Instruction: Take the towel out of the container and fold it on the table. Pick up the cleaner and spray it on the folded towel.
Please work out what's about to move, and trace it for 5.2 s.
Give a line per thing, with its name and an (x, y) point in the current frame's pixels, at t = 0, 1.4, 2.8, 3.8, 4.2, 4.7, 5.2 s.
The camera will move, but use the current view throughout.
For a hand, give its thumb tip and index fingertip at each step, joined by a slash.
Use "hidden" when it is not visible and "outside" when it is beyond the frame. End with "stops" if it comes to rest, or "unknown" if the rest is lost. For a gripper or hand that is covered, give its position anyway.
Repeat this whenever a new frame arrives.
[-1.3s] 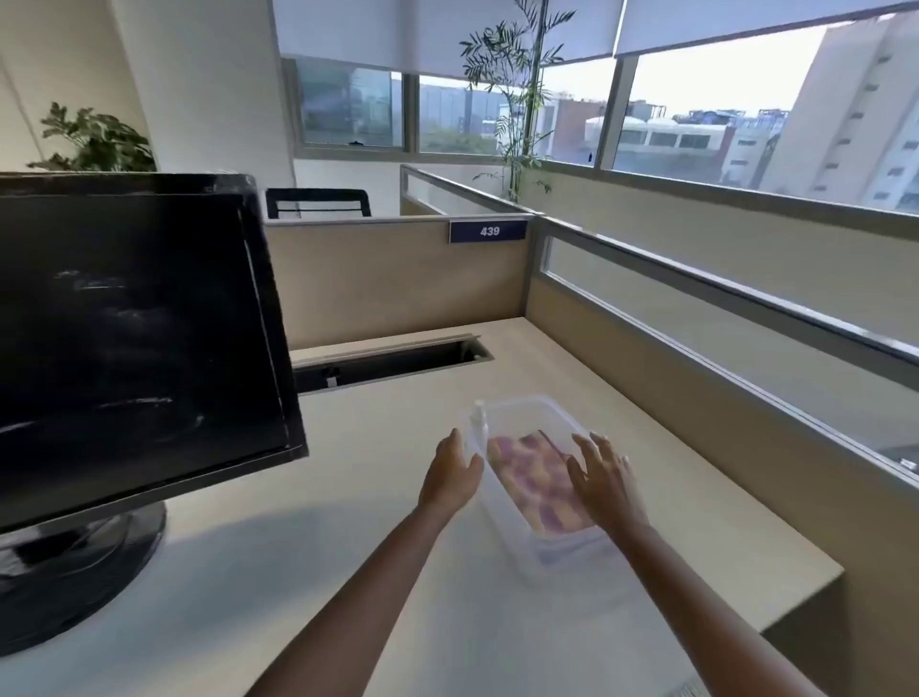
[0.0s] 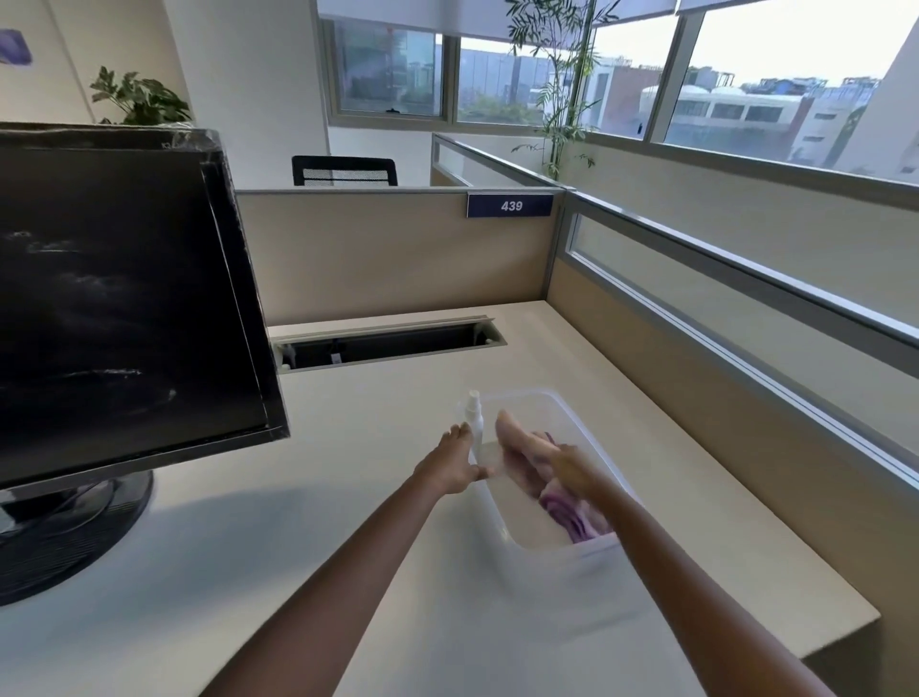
purple patterned towel: (550, 481) (339, 482) (347, 529) stops
small white spray bottle: (474, 423) (474, 423) (474, 423) (479, 410) (428, 377) (351, 395) (334, 428)
left hand: (494, 467)/(465, 418) (362, 445)/(369, 438) (348, 513)/(330, 492) (463, 439)/(460, 410) (427, 408)/(421, 371) (359, 422)/(342, 403) (321, 423)/(354, 452)
right hand: (519, 438)/(517, 459) (377, 356)/(381, 356) (396, 488)/(403, 461) (482, 379)/(486, 371) (450, 332)/(436, 332) (363, 340)/(357, 334) (308, 392)/(337, 351)

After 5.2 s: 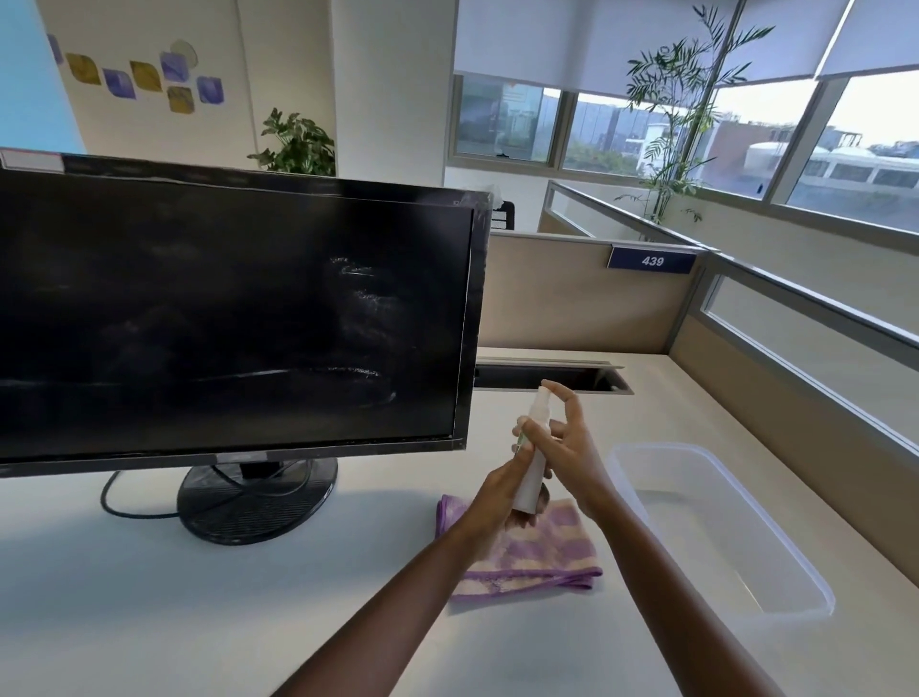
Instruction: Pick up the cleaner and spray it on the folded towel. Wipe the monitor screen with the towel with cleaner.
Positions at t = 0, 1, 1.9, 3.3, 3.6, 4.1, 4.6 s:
purple patterned towel: (520, 548) (509, 544) (510, 544) (515, 545) (515, 553) (482, 535) (481, 533)
small white spray bottle: (533, 451) (520, 513) (528, 527) (613, 529) (620, 542) (621, 551) (618, 563)
left hand: (530, 445)/(555, 476) (465, 535)/(470, 540) (441, 536)/(450, 524) (458, 533)/(436, 516) (466, 543)/(449, 538) (425, 515)/(415, 518) (436, 516)/(429, 508)
right hand: (521, 416)/(541, 382) (503, 529)/(505, 471) (525, 539)/(519, 486) (587, 528)/(613, 495) (592, 528)/(619, 515) (592, 539)/(623, 525) (609, 611)/(645, 586)

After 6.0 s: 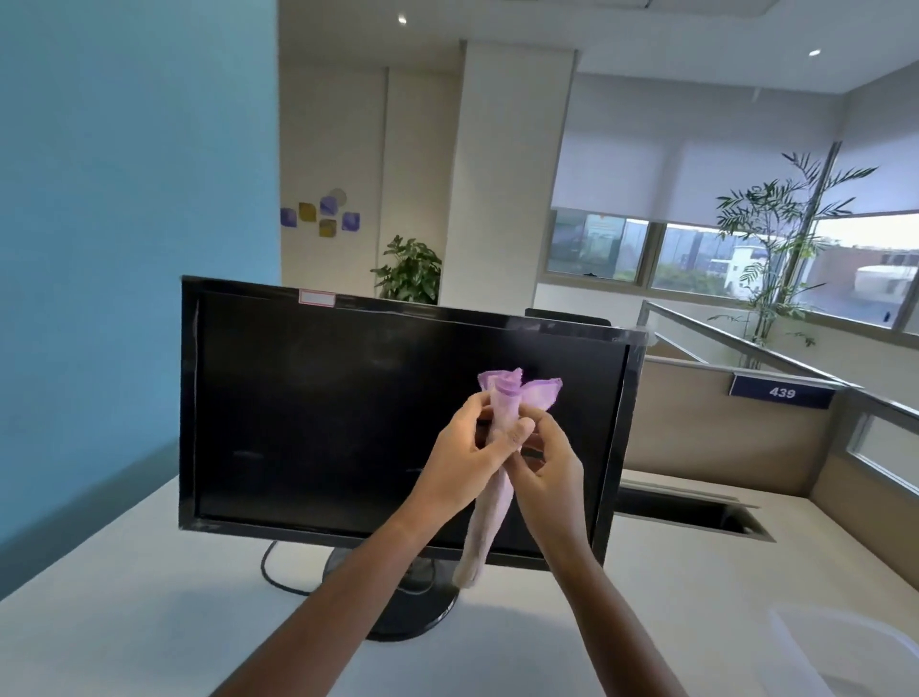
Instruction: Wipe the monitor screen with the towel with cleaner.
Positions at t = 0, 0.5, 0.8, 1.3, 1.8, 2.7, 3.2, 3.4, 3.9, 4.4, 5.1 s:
purple patterned towel: (498, 467) (377, 439) (317, 373) (245, 348) (264, 359) (246, 404) (240, 387) (257, 403) (253, 373) (265, 501) (247, 508)
left hand: (532, 419)/(513, 389) (390, 358)/(411, 347) (243, 296)/(268, 283) (157, 264)/(205, 267) (125, 259)/(202, 270) (147, 273)/(203, 274) (148, 276)/(200, 275) (146, 275)/(198, 266) (148, 323)/(190, 306) (152, 334)/(188, 317) (148, 335)/(187, 322)
right hand: (495, 431)/(506, 402) (361, 406)/(399, 351) (316, 345)/(321, 294) (212, 319)/(234, 274) (242, 339)/(247, 293) (224, 401)/(204, 351) (212, 379)/(206, 329) (240, 402)/(205, 357) (221, 364)/(217, 319) (235, 519)/(198, 486) (215, 528)/(178, 504)

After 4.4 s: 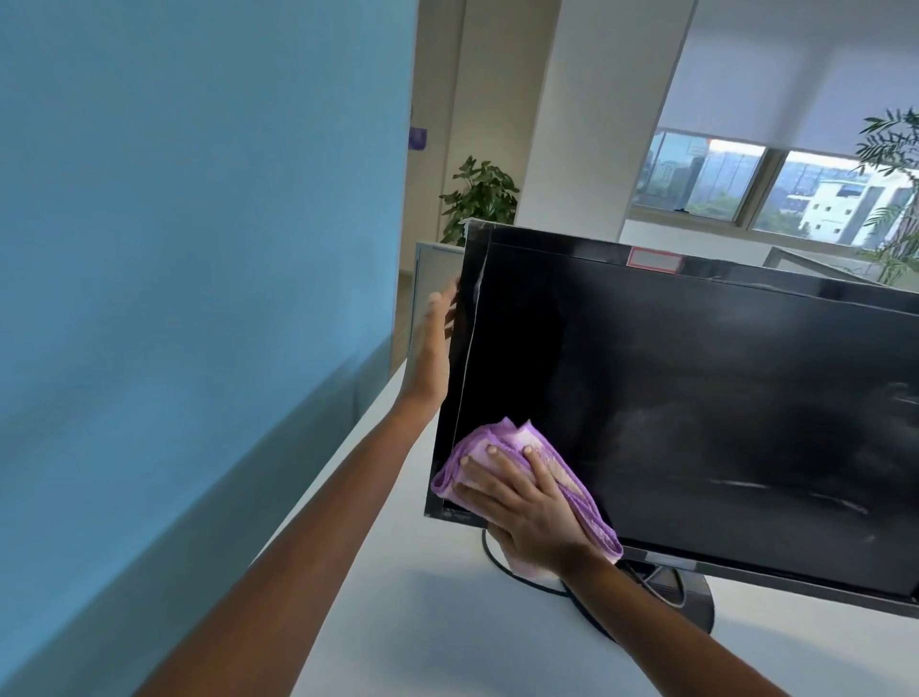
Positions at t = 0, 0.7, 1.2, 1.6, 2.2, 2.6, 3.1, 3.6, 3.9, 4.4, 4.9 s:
purple patterned towel: (528, 497) (502, 501) (590, 477) (625, 329) (555, 494) (629, 426) (662, 373) (616, 514) (716, 405) (711, 420) (689, 512)
left hand: (435, 297)/(456, 273) (432, 299)/(456, 279) (437, 290)/(457, 276) (518, 251)/(505, 198) (521, 251)/(512, 215) (548, 246)/(526, 212) (582, 256)/(555, 224) (591, 260)/(560, 219) (626, 274)/(589, 219) (660, 285)/(617, 230) (661, 286)/(615, 234)
right hand: (487, 511)/(454, 474) (467, 520)/(428, 491) (555, 485)/(520, 475) (576, 315)/(565, 260) (519, 514)/(483, 475) (585, 433)/(548, 396) (609, 363)/(621, 304) (584, 533)/(542, 502) (673, 402)/(655, 352) (658, 412)/(661, 349) (649, 526)/(618, 476)

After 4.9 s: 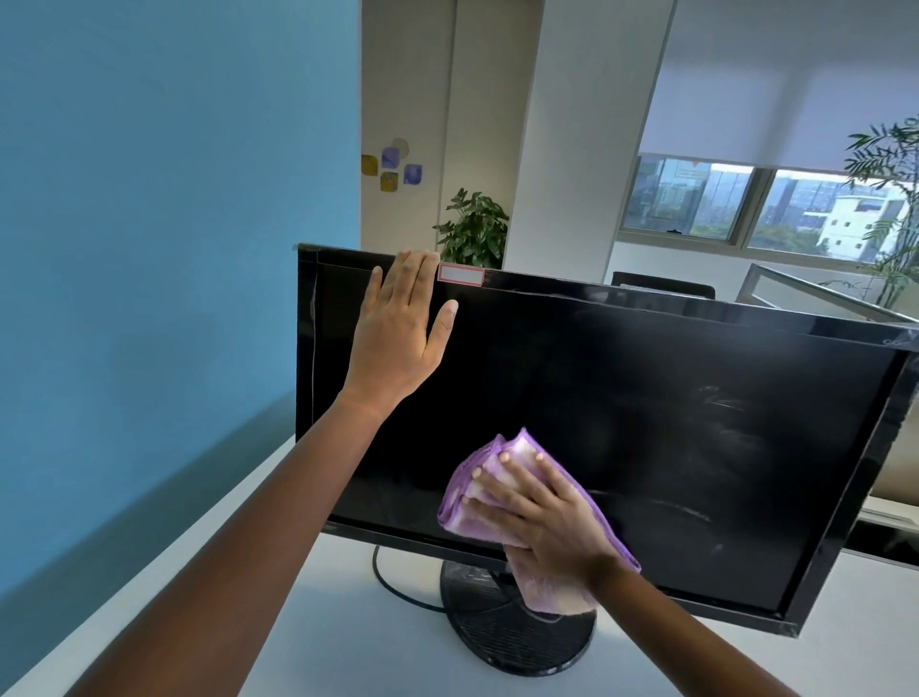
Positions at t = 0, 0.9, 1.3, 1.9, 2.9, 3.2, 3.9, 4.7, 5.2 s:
purple patterned towel: (538, 520) (563, 472) (559, 397) (582, 415) (566, 537) (674, 441) (640, 547) (749, 428) (723, 530)
left hand: (451, 299)/(428, 253) (480, 290)/(471, 259) (478, 291)/(470, 259) (493, 289)/(476, 260) (557, 311)/(529, 262) (603, 310)/(575, 262) (628, 321)/(595, 274) (634, 319)/(599, 273) (624, 321)/(592, 289)
right hand: (505, 535)/(468, 484) (524, 472)/(501, 411) (517, 364)/(546, 305) (543, 403)/(527, 348) (532, 555)/(497, 514) (631, 434)/(625, 382) (600, 562)/(577, 510) (715, 394)/(757, 339) (738, 486)/(797, 482)

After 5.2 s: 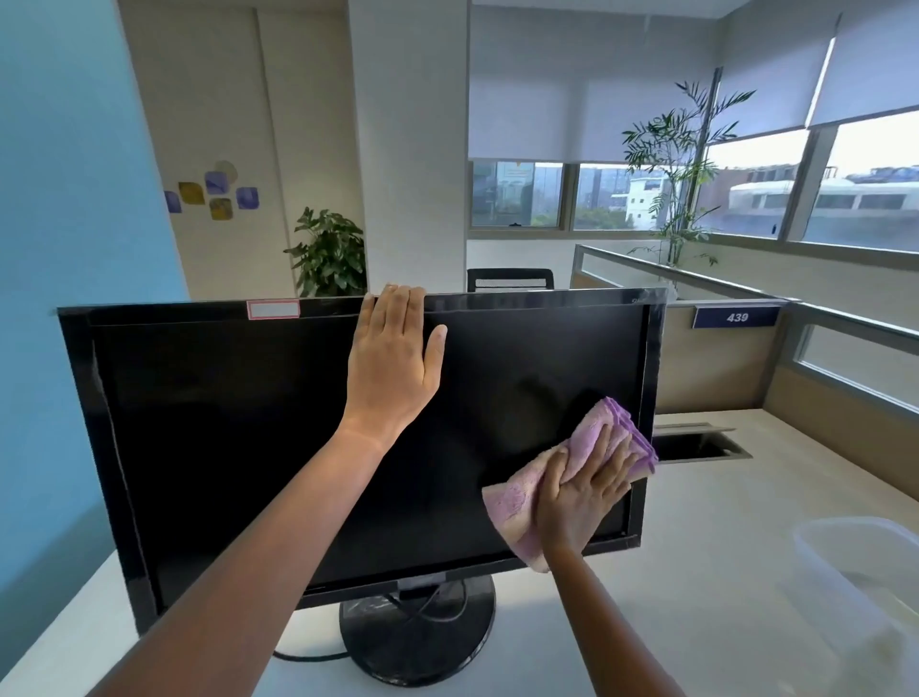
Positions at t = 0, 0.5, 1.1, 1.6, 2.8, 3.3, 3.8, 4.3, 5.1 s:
purple patterned towel: (567, 483) (554, 538) (581, 399) (562, 508) (527, 410) (566, 497) (445, 569) (551, 542) (311, 447)
left hand: (439, 326)/(410, 300) (435, 331)/(407, 308) (495, 320)/(468, 300) (502, 329)/(475, 300) (495, 325)/(473, 304) (496, 324)/(474, 301) (500, 326)/(477, 298) (497, 329)/(478, 301) (271, 327)/(270, 303)
right hand: (569, 443)/(611, 425) (583, 499)/(623, 499) (568, 354)/(610, 326) (572, 462)/(611, 450) (473, 392)/(477, 342) (582, 456)/(625, 441) (479, 523)/(527, 510) (588, 500)/(625, 499) (253, 421)/(268, 363)

